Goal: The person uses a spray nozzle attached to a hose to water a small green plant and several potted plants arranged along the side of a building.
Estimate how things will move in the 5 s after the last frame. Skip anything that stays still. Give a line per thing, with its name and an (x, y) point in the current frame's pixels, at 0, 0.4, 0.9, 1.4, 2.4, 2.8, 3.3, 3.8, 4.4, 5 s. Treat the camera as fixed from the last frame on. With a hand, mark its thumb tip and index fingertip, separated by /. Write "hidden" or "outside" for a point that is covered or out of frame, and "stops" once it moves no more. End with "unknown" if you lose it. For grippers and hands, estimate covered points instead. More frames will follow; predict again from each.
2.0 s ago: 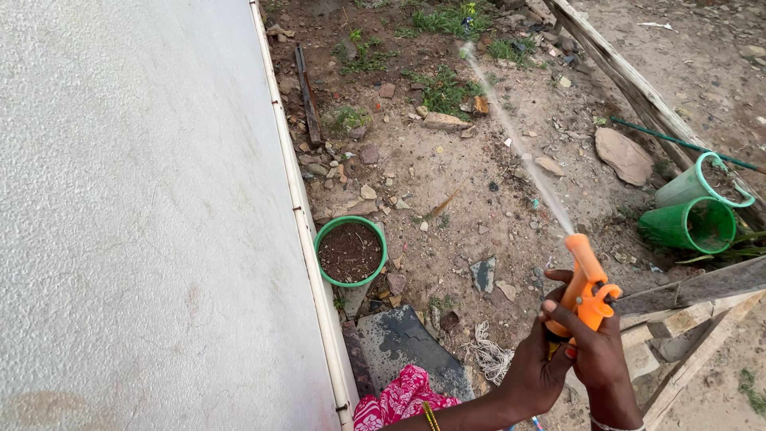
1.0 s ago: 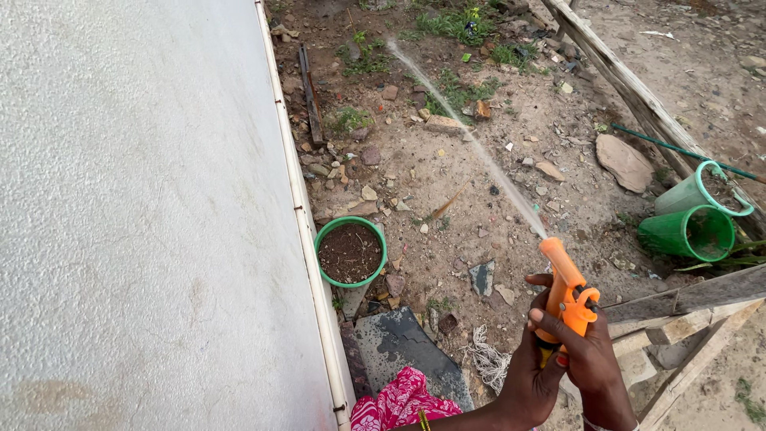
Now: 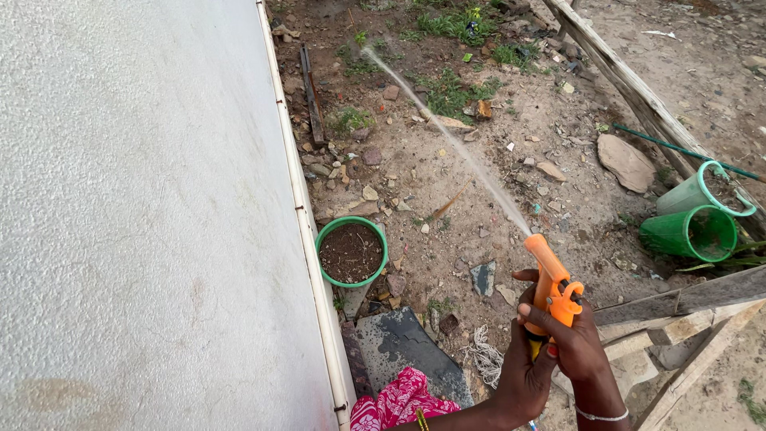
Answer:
orange hose spray nozzle: (552, 287) (552, 287) (556, 286) (560, 284) (545, 274) (539, 271) (540, 253) (523, 233) (519, 237) (507, 240)
left hand: (550, 343)/(544, 311) (549, 342)/(541, 304) (544, 339)/(537, 290) (544, 339)/(535, 291) (532, 330)/(526, 281) (525, 324)/(519, 277) (525, 309)/(520, 267) (501, 294)/(499, 255) (494, 306)/(488, 254) (487, 310)/(485, 258)
right hand: (524, 310)/(522, 275) (523, 309)/(524, 273) (521, 308)/(525, 274) (524, 303)/(533, 265) (512, 293)/(524, 255) (504, 292)/(510, 257) (505, 277)/(510, 242) (483, 257)/(492, 219) (474, 266)/(484, 219) (470, 273)/(475, 222)

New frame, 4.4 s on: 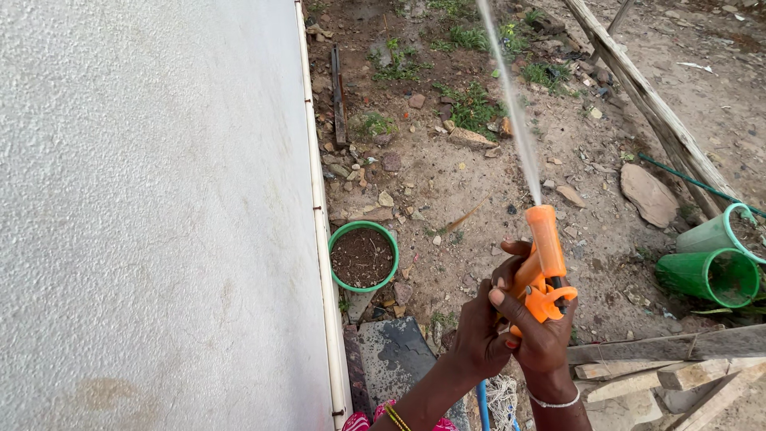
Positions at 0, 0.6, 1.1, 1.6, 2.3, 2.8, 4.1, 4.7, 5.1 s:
orange hose spray nozzle: (542, 271) (530, 272) (478, 254) (445, 247) (484, 258) (524, 274) (550, 288) (537, 276) (541, 276)
left hand: (511, 337)/(507, 281) (503, 340)/(504, 285) (464, 321)/(460, 262) (438, 317)/(440, 263) (465, 330)/(459, 276) (493, 345)/(487, 287) (514, 355)/(515, 297) (513, 350)/(502, 302) (517, 347)/(506, 300)
right hand: (495, 294)/(509, 248) (489, 301)/(499, 250) (448, 292)/(447, 239) (418, 291)/(413, 236) (452, 296)/(452, 242) (487, 308)/(493, 252) (507, 314)/(524, 262) (500, 312)/(503, 256) (504, 309)/(510, 256)

